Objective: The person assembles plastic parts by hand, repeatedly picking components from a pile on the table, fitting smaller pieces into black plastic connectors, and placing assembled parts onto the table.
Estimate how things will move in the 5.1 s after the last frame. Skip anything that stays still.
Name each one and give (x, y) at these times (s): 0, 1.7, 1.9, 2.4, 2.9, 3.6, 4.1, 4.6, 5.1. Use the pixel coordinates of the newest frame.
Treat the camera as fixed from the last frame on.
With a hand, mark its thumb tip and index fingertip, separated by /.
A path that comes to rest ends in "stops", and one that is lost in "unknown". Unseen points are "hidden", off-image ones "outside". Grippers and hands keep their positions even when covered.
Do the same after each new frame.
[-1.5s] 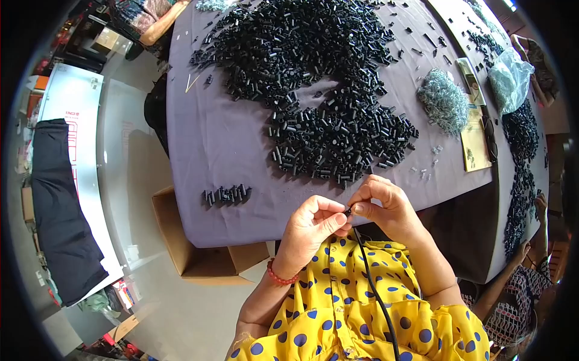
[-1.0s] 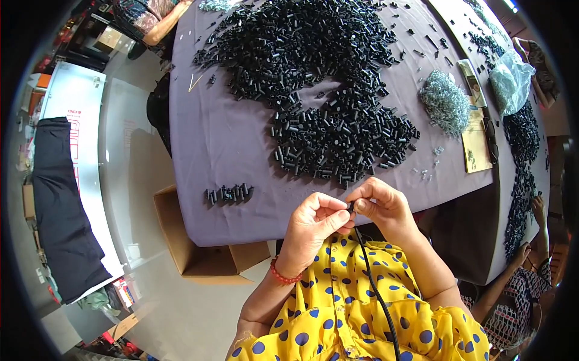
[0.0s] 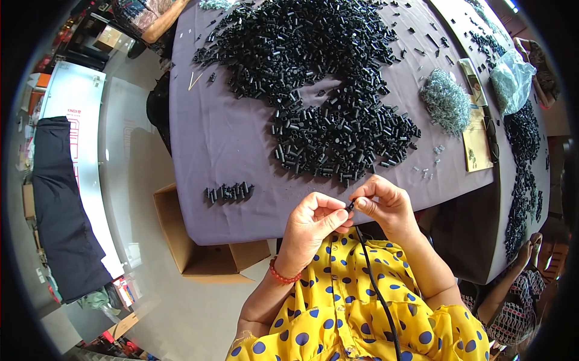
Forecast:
small black plastic insert: (352, 205) (352, 201) (354, 198) (353, 193) (354, 195) (357, 199) (355, 200) stops
right hand: (355, 202)/(355, 200) (355, 203)/(355, 196) (354, 199)/(354, 191) (356, 190)/(355, 186) (358, 193)/(359, 189) (358, 200)/(355, 197) (362, 194)/(358, 193) (362, 195)/(358, 193) (355, 199)/(355, 196)

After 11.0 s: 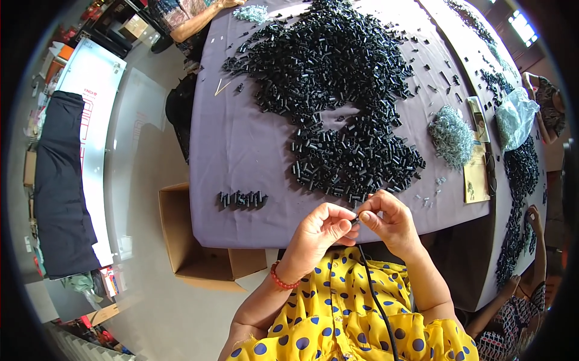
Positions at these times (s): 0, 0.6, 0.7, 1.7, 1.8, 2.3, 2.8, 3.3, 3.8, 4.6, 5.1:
black plastic connector barrel: (354, 221) (354, 221) (355, 221) (359, 223) (359, 223) (358, 227) (357, 226) (355, 232) (356, 233) hidden hidden
left hand: (349, 226)/(350, 218) (346, 219)/(351, 210) (347, 219)/(351, 210) (350, 220)/(353, 210) (351, 221)/(355, 210) (349, 224)/(352, 214) (347, 222)/(351, 211) (347, 229)/(356, 215) (349, 229)/(357, 216) (348, 231)/(359, 220) (260, 205)/(244, 191)
right hand: (360, 216)/(362, 214) (361, 215)/(364, 214) (362, 214)/(365, 213) (363, 217)/(366, 213) (363, 217)/(366, 213) (359, 226)/(361, 218) (348, 237)/(356, 215) (351, 239)/(354, 221) (346, 245)/(355, 218) (347, 247)/(351, 227) (354, 230)/(347, 218)

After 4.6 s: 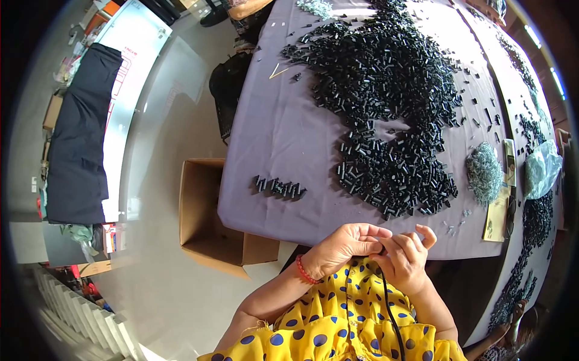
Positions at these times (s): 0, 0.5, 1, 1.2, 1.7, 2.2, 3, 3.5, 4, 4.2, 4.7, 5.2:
left hand: (378, 242)/(389, 233) (296, 198)/(283, 181) (262, 188)/(251, 178) (296, 193)/(293, 182) (369, 200)/(370, 193) (380, 193)/(381, 186) (376, 225)/(376, 209) (365, 209)/(368, 201) (370, 216)/(370, 213) (374, 219)/(374, 215) (376, 219)/(378, 213) (388, 244)/(396, 235)
right hand: (372, 257)/(382, 239) (380, 242)/(378, 229) (382, 240)/(379, 231) (378, 240)/(376, 231) (377, 243)/(376, 232) (393, 228)/(399, 206) (379, 234)/(384, 225) (397, 235)/(398, 227) (407, 236)/(411, 233) (402, 229)/(409, 226) (396, 230)/(403, 223) (423, 242)/(427, 236)

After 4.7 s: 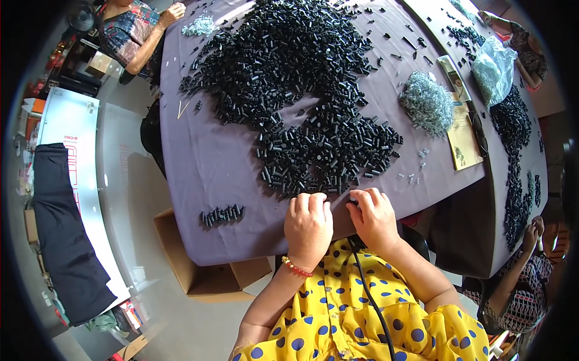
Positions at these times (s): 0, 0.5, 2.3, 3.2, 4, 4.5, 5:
black plastic connector barrel: hidden hidden (340, 218) (342, 217) (332, 217) stops
left hand: (325, 202)/(324, 197) (349, 222)/(351, 210) (335, 220)/(336, 211) (336, 217)/(337, 211) (325, 218)/(330, 210) (323, 217)/(328, 210) unknown
right hand: (352, 204)/(354, 195) (387, 203)/(387, 196) (349, 217)/(347, 212) (354, 217)/(352, 208) (352, 198)/(354, 194) (353, 199)/(350, 206) (354, 197)/(348, 206)

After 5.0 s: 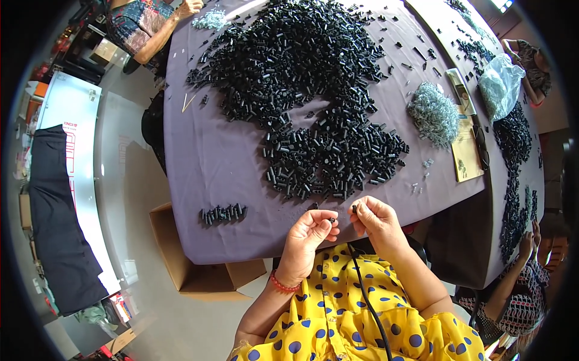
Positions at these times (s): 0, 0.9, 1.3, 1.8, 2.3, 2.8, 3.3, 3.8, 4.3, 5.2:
black plastic connector barrel: (332, 220) (332, 219) (336, 222) (336, 225) (336, 226) (336, 226) (337, 225) (338, 225) stops
small black plastic insert: (354, 208) (351, 213) (347, 215) (348, 220) (344, 221) (341, 222) (342, 221) (342, 222) (345, 224) (343, 219)
right hand: (358, 203)/(352, 212) (360, 211)/(353, 207) (355, 212)/(350, 209) (354, 214)/(353, 216) (352, 215)/(349, 217) (348, 216)/(347, 217) (348, 217)/(344, 214) (346, 221)/(348, 216) (350, 220)/(353, 218) (342, 236)/(344, 214)

